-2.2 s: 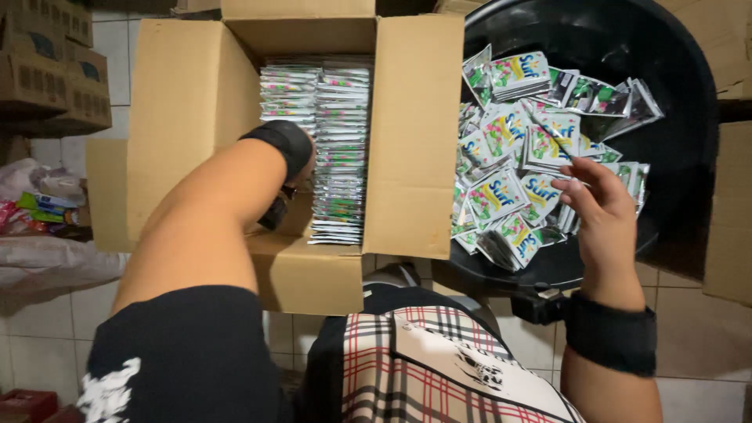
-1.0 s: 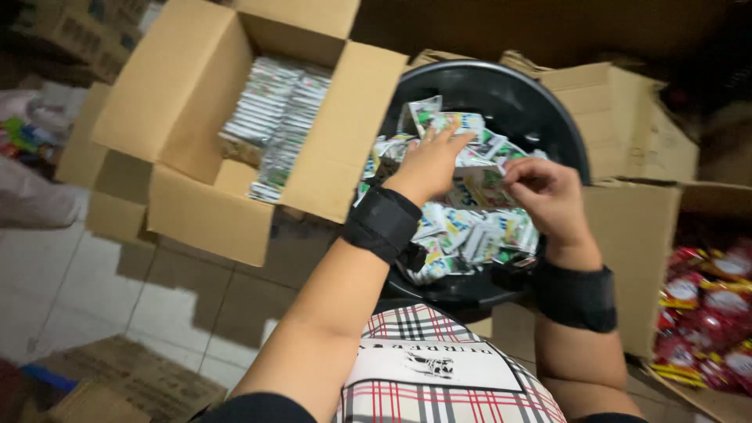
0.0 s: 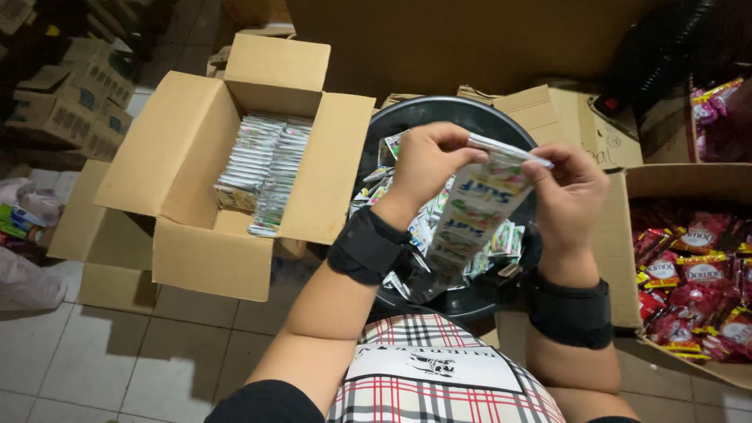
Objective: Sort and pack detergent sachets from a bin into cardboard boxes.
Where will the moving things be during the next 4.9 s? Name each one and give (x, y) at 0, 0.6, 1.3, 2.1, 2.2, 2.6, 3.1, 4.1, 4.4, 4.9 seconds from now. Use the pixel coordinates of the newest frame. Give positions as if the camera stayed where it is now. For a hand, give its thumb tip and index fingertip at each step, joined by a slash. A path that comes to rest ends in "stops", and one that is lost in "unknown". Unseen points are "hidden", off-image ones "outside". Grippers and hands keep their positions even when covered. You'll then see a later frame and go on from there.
strip of Surf detergent sachets: (476, 206) (471, 191) (441, 176) (456, 186) (445, 179) (407, 165) (468, 191) (482, 171) (469, 157) (278, 92)
left hand: (483, 156)/(476, 142) (464, 132)/(481, 140) (395, 107)/(418, 95) (449, 138)/(471, 131) (427, 124)/(446, 116) (359, 112)/(367, 102) (462, 158)/(486, 156) (467, 145)/(455, 140) (470, 160)/(431, 142) (250, 131)/(217, 113)
right hand: (528, 161)/(539, 153) (498, 171)/(528, 133) (480, 205)/(482, 189) (488, 164)/(520, 150) (471, 182)/(496, 147) (462, 225)/(460, 200) (490, 172)/(498, 168) (484, 182)/(492, 153) (465, 174)/(465, 149) (279, 119)/(267, 80)

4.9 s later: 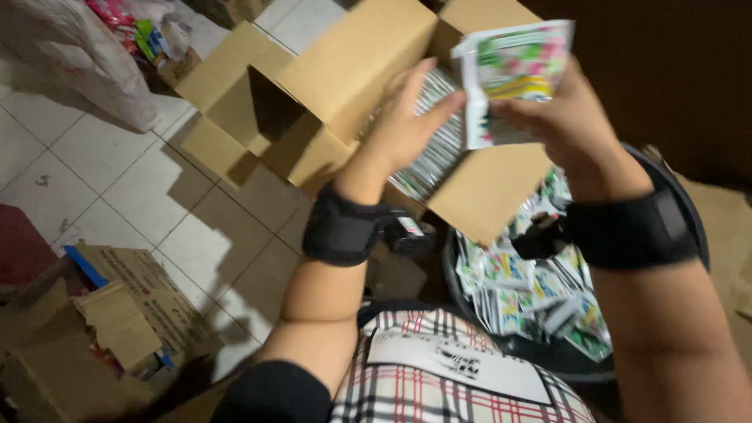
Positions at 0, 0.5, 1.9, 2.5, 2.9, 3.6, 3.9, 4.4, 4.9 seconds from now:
strip of Surf detergent sachets: (512, 82) (372, 122) (351, 150) stops
strip of Surf detergent sachets: hidden hidden hidden (542, 305) (555, 281) (594, 247) (615, 260) (580, 282) (588, 279)
left hand: (459, 102)/(430, 64) (377, 168)/(356, 118) (369, 173)/(353, 127) (552, 203)/(536, 190) (567, 262)/(569, 234) (613, 231)/(623, 228) (645, 243)/(650, 222) (623, 249)/(629, 237) (613, 244)/(621, 251)
right hand: (498, 110)/(510, 64) (393, 148)/(398, 138) (531, 74)/(519, 26) (553, 283)/(558, 279) (574, 260)/(583, 260) (586, 289)/(608, 295) (657, 281)/(728, 281) (655, 291)/(668, 293) (655, 283)/(686, 279)

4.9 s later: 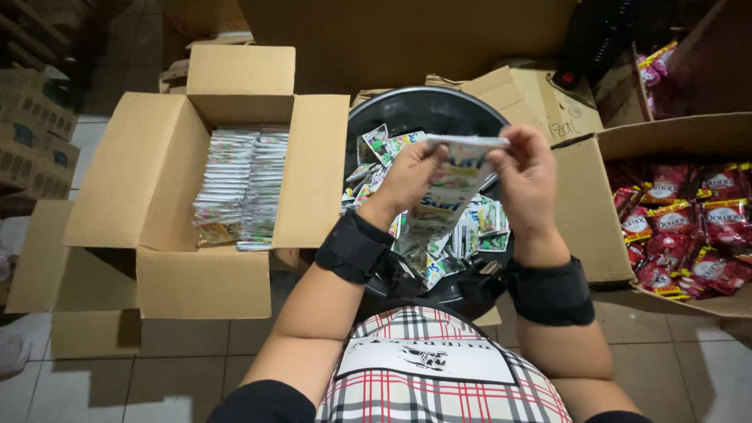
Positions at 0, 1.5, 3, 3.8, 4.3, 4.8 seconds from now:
strip of Surf detergent sachets: (451, 188) (454, 188) (461, 170) (426, 150) (230, 117) (235, 204)
left hand: (447, 152)/(459, 151) (446, 145)/(468, 139) (458, 148)/(469, 144) (433, 164)/(388, 136) (222, 190)/(183, 175) (234, 230)/(209, 219)
right hand: (485, 158)/(499, 140) (476, 177)/(518, 138) (484, 153)/(489, 157) (431, 167)/(423, 145) (254, 140)/(233, 104) (254, 212)/(249, 189)

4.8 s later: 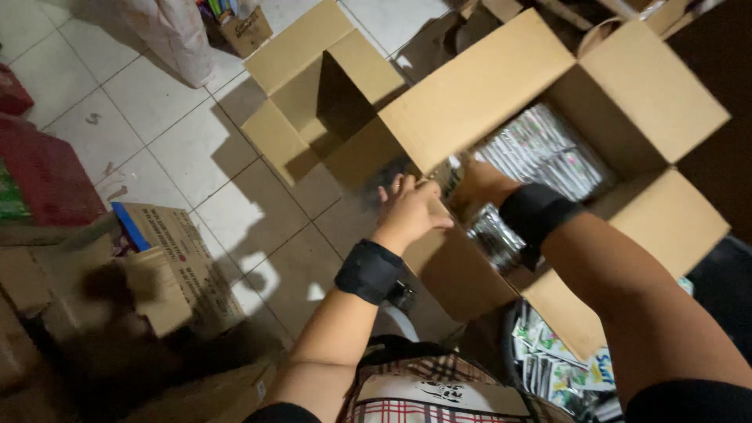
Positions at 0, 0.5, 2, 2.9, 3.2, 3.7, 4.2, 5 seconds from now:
strip of Surf detergent sachets: (449, 179) (444, 190) (450, 185) (456, 200) (398, 164) stops
strip of Surf detergent sachets: hidden hidden hidden hidden hidden (563, 287) (543, 267) outside
left hand: (450, 226)/(437, 191) (453, 234)/(439, 204) (453, 238)/(436, 211) (451, 241)/(441, 208) (427, 232)/(426, 205) (465, 238)/(447, 196) (594, 348)/(617, 309) (687, 337)/(705, 310)
right hand: (453, 200)/(464, 171) (455, 213)/(464, 204) (441, 235)/(424, 205) (475, 216)/(453, 184) (645, 204)/(645, 147) (573, 294)/(587, 283) (559, 275)/(561, 272) outside

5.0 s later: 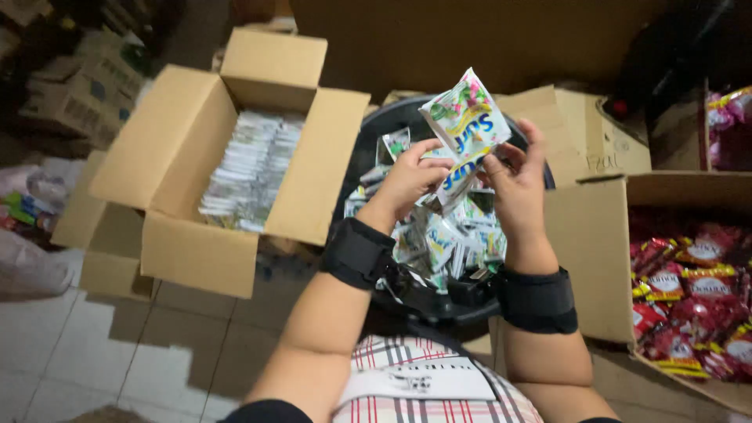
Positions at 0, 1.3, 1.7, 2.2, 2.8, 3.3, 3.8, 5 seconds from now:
strip of Surf detergent sachets: (465, 132) (494, 261) (437, 207) (443, 251) (481, 254) (419, 213) (470, 259) (453, 225)
left hand: (444, 171)/(444, 144) (493, 217)/(512, 204) (395, 137)/(420, 147) (405, 170)/(430, 161) (452, 196)/(486, 188) (353, 151)/(372, 136) (451, 208)/(481, 207) (444, 203)/(418, 175)
right hand: (489, 159)/(520, 124) (533, 210)/(537, 208) (465, 259)/(482, 201) (486, 247)/(491, 240) (520, 216)/(541, 194) (478, 260)/(478, 231) (490, 231)/(500, 223) (442, 240)/(464, 200)

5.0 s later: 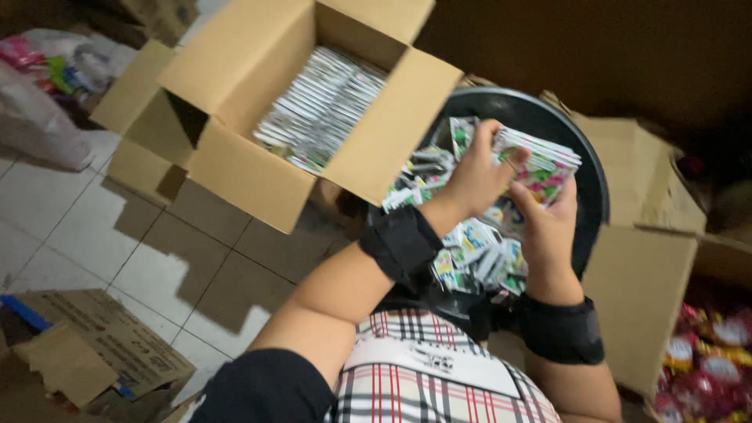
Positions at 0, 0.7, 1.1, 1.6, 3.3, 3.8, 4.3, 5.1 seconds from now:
strip of Surf detergent sachets: (537, 165) (229, 67) (274, 133) (263, 118) (263, 153) stops
strip of Surf detergent sachets: hidden hidden hidden hidden hidden (462, 257) (458, 212) (507, 214)
left hand: (524, 151)/(499, 123) (250, 129)/(229, 109) (286, 161)/(256, 119) (286, 162)/(256, 119) (279, 164)/(254, 123) (354, 140)/(325, 95) (445, 207)/(448, 165) (514, 199)/(520, 186)
right hand: (509, 187)/(541, 155) (291, 112)/(287, 73) (315, 164)/(319, 152) (322, 167)/(305, 156) (339, 13)/outside (483, 266)/(478, 254) (480, 209)/(481, 209) (550, 218)/(562, 209)

